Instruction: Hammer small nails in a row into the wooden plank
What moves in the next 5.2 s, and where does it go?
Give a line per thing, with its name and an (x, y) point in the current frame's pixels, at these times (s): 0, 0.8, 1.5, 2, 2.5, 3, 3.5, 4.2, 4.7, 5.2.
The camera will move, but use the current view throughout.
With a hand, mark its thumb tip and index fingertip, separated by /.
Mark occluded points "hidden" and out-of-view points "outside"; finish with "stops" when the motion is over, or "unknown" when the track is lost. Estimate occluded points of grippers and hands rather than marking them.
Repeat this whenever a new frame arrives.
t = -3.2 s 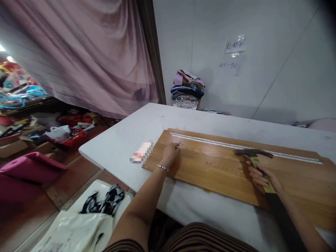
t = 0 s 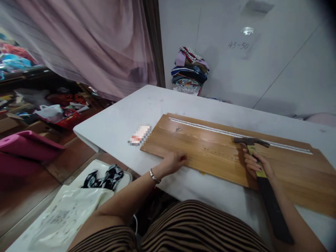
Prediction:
small metal nail: hidden hidden (188, 136) (203, 143) (205, 143) (207, 146) stops
left hand: (183, 161)/(185, 162) (179, 137)/(179, 139) (189, 136)/(188, 137) (203, 143)/(205, 144) (204, 144)/(206, 144) (206, 146)/(209, 147) (206, 147)/(209, 147) (207, 148)/(209, 149) stops

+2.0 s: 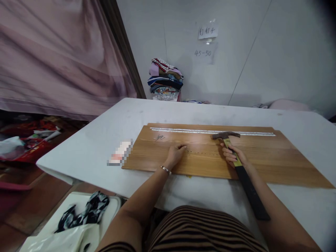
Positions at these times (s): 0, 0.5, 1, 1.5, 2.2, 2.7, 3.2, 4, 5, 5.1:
claw hammer with yellow and black handle: (238, 165) (238, 165) (238, 165) (238, 165) (238, 165) (238, 164) (238, 166) (226, 187) (219, 183) (220, 183)
small metal nail: (186, 146) (188, 147) (191, 149) stops
left hand: (186, 146)/(188, 147) (187, 147)/(189, 147) (190, 149)/(193, 149) (190, 149)/(193, 149) (191, 151)/(193, 151) stops
right hand: (226, 146)/(223, 144) (226, 146)/(223, 144) (226, 146)/(223, 145) (226, 146)/(223, 145) (226, 146)/(223, 145) (226, 146)/(224, 144) (226, 146)/(222, 146) (204, 168)/(201, 162) (198, 163)/(197, 159) (199, 163)/(197, 158)

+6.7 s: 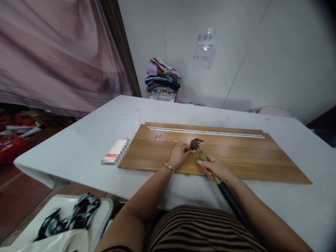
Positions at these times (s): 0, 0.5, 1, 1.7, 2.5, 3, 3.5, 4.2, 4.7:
left hand: (189, 151)/(191, 152) (188, 152)/(190, 151) (183, 155)/(184, 156) stops

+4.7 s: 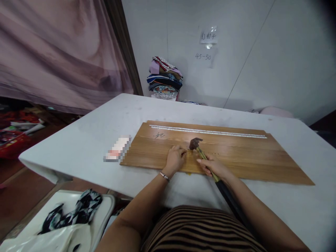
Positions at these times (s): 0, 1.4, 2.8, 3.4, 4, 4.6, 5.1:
claw hammer with yellow and black handle: (216, 179) (216, 178) (221, 177) (224, 174) (216, 178) (228, 178) (218, 181)
right hand: (197, 159)/(197, 159) (197, 159)/(196, 157) (203, 157)/(201, 153) (216, 153)/(211, 149) (205, 158)/(204, 155) (223, 154)/(216, 158) (204, 157)/(201, 156)

